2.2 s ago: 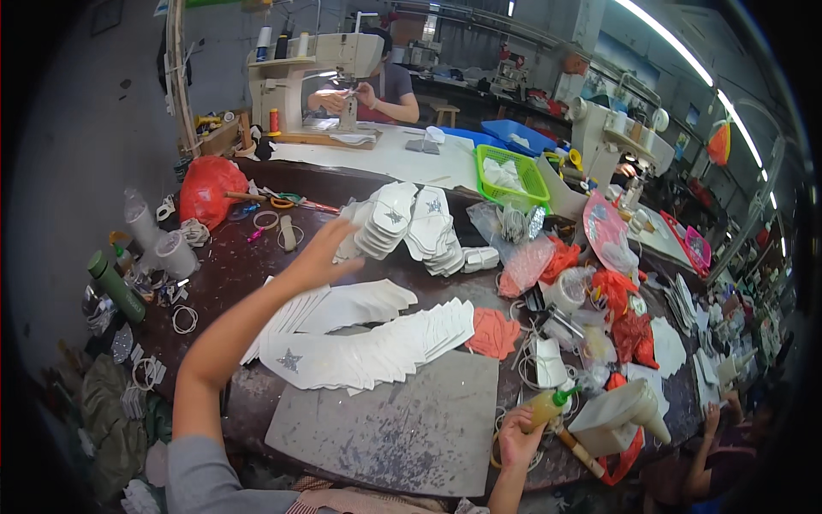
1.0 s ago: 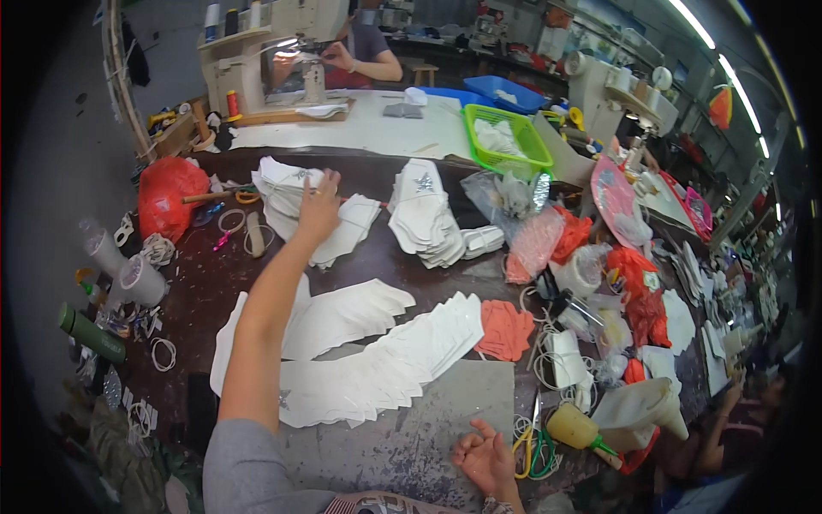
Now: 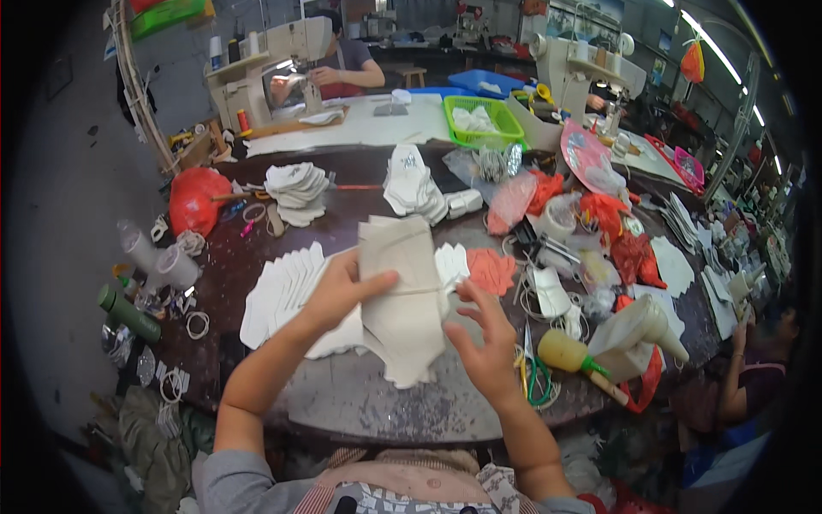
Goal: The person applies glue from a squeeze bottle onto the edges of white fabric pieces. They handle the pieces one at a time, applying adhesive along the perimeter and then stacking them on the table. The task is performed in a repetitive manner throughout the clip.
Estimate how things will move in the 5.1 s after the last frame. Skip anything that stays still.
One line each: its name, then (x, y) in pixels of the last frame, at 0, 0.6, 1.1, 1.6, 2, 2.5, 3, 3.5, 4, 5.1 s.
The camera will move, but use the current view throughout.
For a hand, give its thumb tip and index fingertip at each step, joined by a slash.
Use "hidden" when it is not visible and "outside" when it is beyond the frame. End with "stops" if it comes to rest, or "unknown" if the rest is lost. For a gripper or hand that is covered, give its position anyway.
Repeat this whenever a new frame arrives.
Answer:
yellow glue squeeze bottle with green nozzle: (565, 352) (565, 352) (565, 352) (569, 355) (562, 339) (460, 396) (420, 378) (612, 403) (543, 399) (490, 377)
flat bundle of white fabric pieces: (401, 296) (348, 341) (396, 431) (396, 431) (396, 431) (396, 431) (396, 431) (383, 413) stops
white rubber band: (408, 293) (504, 451) hidden hidden hidden hidden hidden hidden hidden hidden
white rubber band: hidden hidden hidden hidden hidden (488, 412) (526, 396) hidden hidden hidden
left hand: (392, 271)/(395, 252) (324, 331)/(333, 321) (318, 405)/(273, 379) (540, 373)/(571, 348) (558, 363)/(560, 320) (452, 429)/(452, 370) (418, 415)/(399, 365) (379, 419)/(367, 381) (387, 420)/(393, 387) (393, 429)/(398, 398)
right hand: (457, 319)/(463, 299) (513, 433)/(530, 436) (561, 376)/(541, 362) (583, 404)/(562, 397) (555, 416)/(529, 412) (492, 407)/(475, 389) (519, 409)/(525, 384) (608, 437)/(621, 386) (556, 409)/(546, 382) (491, 369)/(482, 365)

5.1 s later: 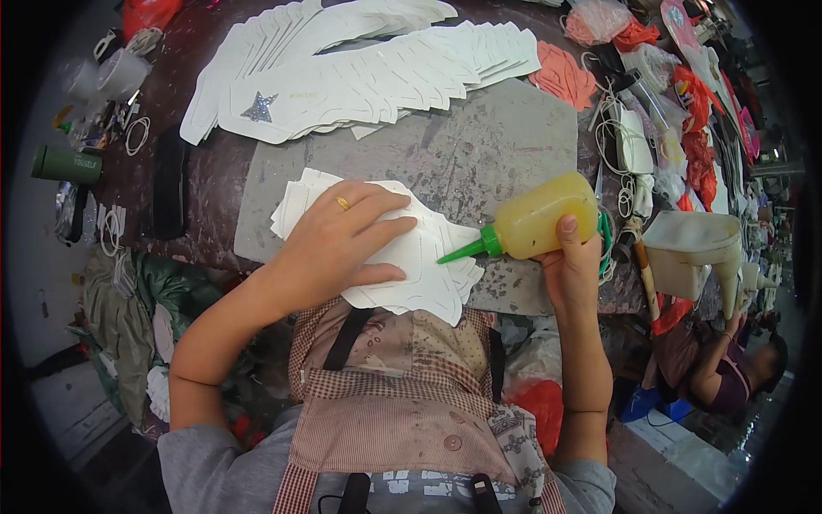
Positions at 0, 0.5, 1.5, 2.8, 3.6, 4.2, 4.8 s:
yellow glue squeeze bottle with green nozzle: (541, 218) (542, 224) (589, 277) (539, 212) (549, 242) (559, 263) (550, 267)
single white fabric piece: (389, 251) (389, 251) (376, 247) (164, 92) stops
left hand: (391, 275)/(409, 223) (389, 275)/(406, 223) (386, 273)/(389, 255) (393, 271)/(410, 224) (390, 266)/(406, 223) stops
right hand: (570, 210)/(545, 197) (568, 221)/(548, 203) (617, 300)/(597, 258) (571, 199)/(548, 186) (578, 240)/(556, 220) (592, 270)/(572, 242) (578, 272)/(562, 250)

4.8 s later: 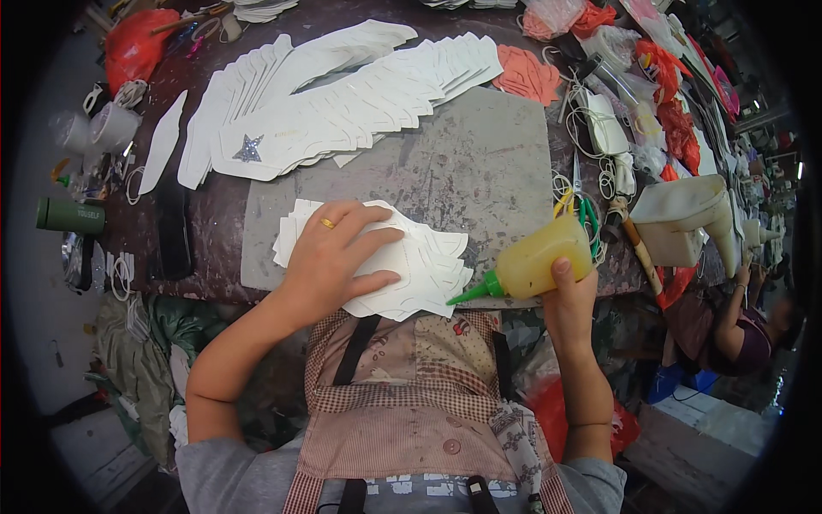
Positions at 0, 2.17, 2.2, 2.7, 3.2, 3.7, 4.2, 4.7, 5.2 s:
yellow glue squeeze bottle with green nozzle: (541, 260) (582, 259) (584, 260) (563, 231) (543, 193) (545, 202) (533, 234) (534, 251) (589, 227)
single white fabric piece: (381, 262) (385, 265) (386, 265) (378, 272) (385, 266) (385, 266) (385, 266) (385, 266) (167, 202)
left hand: (384, 277)/(392, 235) (399, 279)/(405, 243) (400, 278)/(405, 242) (395, 260)/(412, 228) (410, 266)/(423, 223) (412, 265)/(423, 221) (411, 265)/(421, 222) (415, 265)/(422, 224) (139, 165)/(128, 149)
right hand: (563, 257)/(547, 240) (615, 265)/(589, 231) (617, 268)/(591, 233) (595, 233)/(578, 210) (569, 182)/(545, 181) (567, 190)/(545, 189) (555, 228)/(538, 220) (557, 252)/(541, 236) (617, 236)/(595, 206)

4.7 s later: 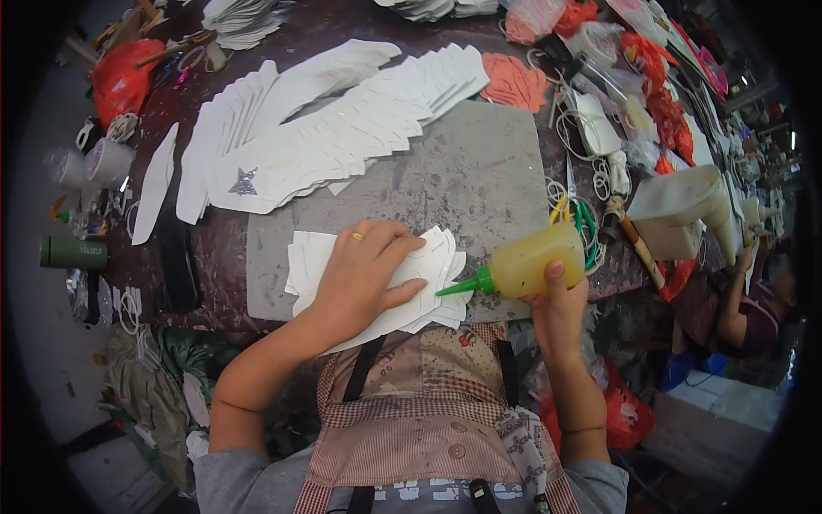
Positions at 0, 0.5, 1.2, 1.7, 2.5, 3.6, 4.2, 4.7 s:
yellow glue squeeze bottle with green nozzle: (533, 263) (587, 232) (568, 227) (563, 224) (539, 224) (575, 233) (596, 229) (585, 231)
single white fabric piece: (383, 289) (169, 238) (140, 215) stops
single white fabric piece: hidden (357, 301) (375, 297) (394, 276) (391, 289) (380, 283) (155, 224) (137, 231)
left hand: (417, 286)/(421, 246) (138, 204)/(125, 188) (373, 280)/(375, 246) (408, 292)/(420, 261) (403, 278)/(431, 260) (411, 286)/(431, 250) (141, 202)/(124, 196) (404, 293)/(408, 247)
right hand: (556, 263)/(540, 247) (615, 240)/(592, 210) (597, 230)/(574, 205) (594, 220)/(573, 200) (557, 213)/(541, 209) (604, 239)/(578, 213) (618, 239)/(599, 207) (617, 243)/(593, 210)

